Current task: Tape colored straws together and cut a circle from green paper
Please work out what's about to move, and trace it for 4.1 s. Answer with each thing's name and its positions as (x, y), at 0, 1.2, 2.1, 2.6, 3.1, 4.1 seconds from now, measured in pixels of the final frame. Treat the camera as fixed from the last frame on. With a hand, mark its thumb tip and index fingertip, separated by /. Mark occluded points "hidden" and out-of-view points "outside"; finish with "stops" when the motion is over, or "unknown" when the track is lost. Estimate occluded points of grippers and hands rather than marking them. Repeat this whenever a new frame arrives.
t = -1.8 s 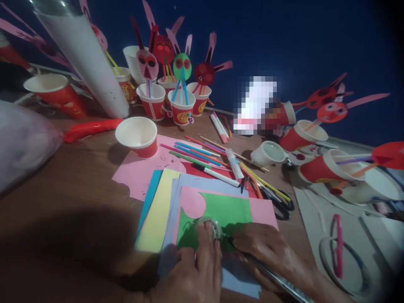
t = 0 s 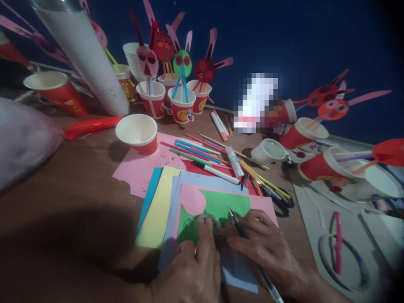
black and clear pen: (254, 257) (251, 258) (203, 275) (190, 260) (184, 302) (200, 276)
left hand: (214, 264)/(214, 241) (212, 226)/(206, 214) (214, 227)/(204, 220) (214, 225)/(203, 219) (206, 220)/(206, 221) (214, 227)/(203, 220)
right hand: (240, 248)/(230, 244) (239, 252)/(227, 247) (211, 289)/(208, 294) (192, 271)/(190, 276) (184, 263)/(181, 263) (203, 280)/(198, 286)

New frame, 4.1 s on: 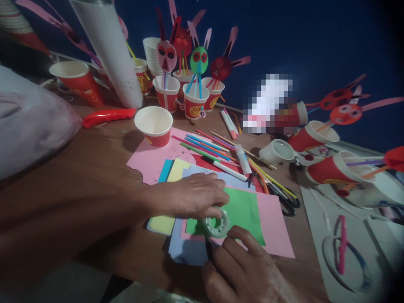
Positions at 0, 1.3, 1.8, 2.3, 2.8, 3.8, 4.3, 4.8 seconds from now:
black and clear pen: (210, 259) (280, 267) (282, 244) (280, 233) (277, 224) (272, 211) (251, 189) (238, 181)
left hand: (224, 217)/(213, 210) (225, 216)/(213, 210) (225, 215)/(214, 212) (226, 216)/(214, 211) (224, 215)/(214, 211) (220, 215)/(227, 187) (221, 213)/(214, 190) (220, 212)/(214, 185)
right hand: (214, 262)/(208, 269) (247, 250)/(248, 259) (252, 237)/(254, 246) (252, 226)/(257, 237) (251, 223)/(256, 230) (249, 208)/(249, 215) (232, 191)/(234, 201) (222, 186)/(223, 194)

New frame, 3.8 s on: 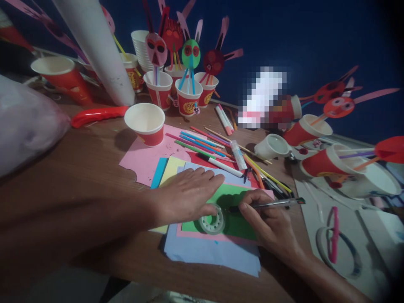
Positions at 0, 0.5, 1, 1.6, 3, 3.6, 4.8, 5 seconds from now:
black and clear pen: (266, 205) (245, 185) (232, 177) (220, 170) (213, 175) (260, 177) (274, 202) (266, 209)
clear tape roll: (212, 220) (212, 220) (212, 220) (212, 220) (212, 220) (210, 212) (181, 157) (180, 158)
left hand: (216, 212)/(222, 184) (216, 210)/(209, 187) (215, 209)/(209, 182) (217, 209)/(204, 179) (218, 210)/(204, 179) (215, 202)/(216, 181) (177, 154)/(179, 148) (176, 151)/(176, 143)
right hand: (243, 203)/(244, 211) (227, 187)/(229, 197) (216, 183)/(218, 190) (206, 184)/(209, 190) (202, 191)/(202, 193) (249, 174)/(250, 177) (252, 188)/(245, 181) (248, 192)/(241, 188)

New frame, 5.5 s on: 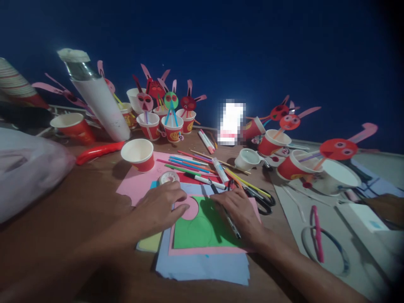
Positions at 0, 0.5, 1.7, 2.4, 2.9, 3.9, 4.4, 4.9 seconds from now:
black and clear pen: (230, 220) (224, 215) hidden hidden (227, 184) (241, 168) (249, 158) (260, 167)
green paper sheet: (207, 224) (207, 224) (203, 221) (195, 219) (191, 207) (199, 216) (202, 224) (202, 224)
left hand: (187, 204)/(185, 204) (188, 230)/(184, 221) (182, 228)/(182, 227) (177, 228)/(175, 229) (174, 211)/(167, 215) (179, 200)/(183, 203) (202, 198)/(202, 205) (236, 185)/(234, 188)
right hand: (220, 209)/(210, 200) (220, 208)/(209, 199) (199, 173)/(194, 173) (214, 213)/(205, 214) (230, 191)/(226, 178) (205, 165)/(211, 163) (253, 167)/(246, 168) (260, 176)/(255, 175)

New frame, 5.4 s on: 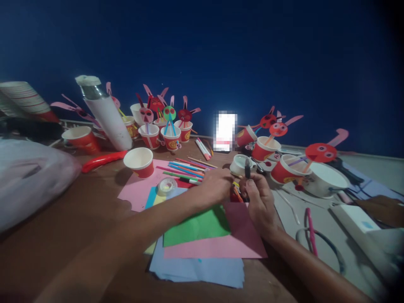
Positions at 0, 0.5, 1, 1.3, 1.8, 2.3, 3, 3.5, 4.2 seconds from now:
black and clear pen: (247, 172) (214, 199) (209, 201) (209, 202) (210, 205) (208, 205) (198, 173) stops
green paper sheet: (196, 226) (196, 226) (196, 226) (196, 226) (196, 226) (196, 226) (196, 226) (193, 219) (192, 219)
rectangular pink paper sheet: (218, 243) (218, 243) (218, 243) (218, 243) (218, 243) (218, 243) (218, 243) (213, 243) (213, 256)
light blue paper sheets: (198, 271) (198, 271) (198, 271) (198, 271) (198, 271) (198, 271) (198, 271) (198, 271) (188, 281)
small black pen cap: hidden (186, 191) (185, 193) (188, 193) (194, 197) (194, 199) hidden hidden hidden
left hand: (234, 186)/(233, 188) (186, 185)/(185, 178) (186, 185)/(181, 181) (189, 187)/(184, 184) (196, 195)/(189, 194) (196, 197)/(189, 195) (178, 181)/(178, 186) (177, 179)/(176, 186) (174, 176)/(174, 184)
right hand: (249, 181)/(245, 179) (215, 205)/(212, 201) (215, 207)/(211, 202) (215, 208)/(211, 203) (215, 210)/(210, 207) (213, 209)/(209, 209) (207, 181)/(203, 178) (202, 214)/(200, 197) (202, 212)/(205, 198)

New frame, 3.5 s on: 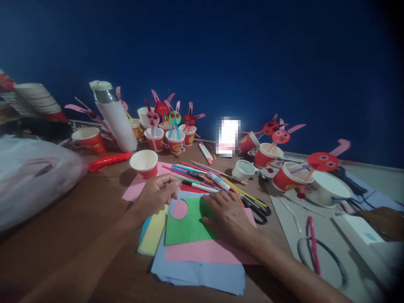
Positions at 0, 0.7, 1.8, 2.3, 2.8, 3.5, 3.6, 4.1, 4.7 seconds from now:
green paper sheet: (196, 222) (194, 222) (198, 201) (166, 156) (157, 149) (181, 142) (181, 144) (188, 149) (191, 151)
rectangular pink paper sheet: (215, 247) (215, 260) (209, 245) stops
light blue paper sheets: (198, 274) (190, 283) (171, 275) stops
black-handled scissors: (257, 211) (257, 211) (257, 211) (257, 211) (257, 211) (257, 211) (257, 211) (252, 196) (250, 189)
left hand: (182, 182)/(180, 190) (178, 179)/(178, 187) (188, 196)/(186, 197) (160, 165)/(151, 169) (155, 160)/(146, 165) (178, 159)/(173, 161) (178, 160)/(172, 163) (180, 165)/(179, 174) (184, 166)/(180, 169)
right hand: (204, 218)/(203, 201) (203, 216)/(208, 202) (221, 192)/(217, 191) (237, 175)/(232, 175) (250, 192)/(248, 190) (255, 204)/(253, 203) (254, 205)/(252, 204) (246, 195)/(247, 198) (249, 202)/(250, 202)

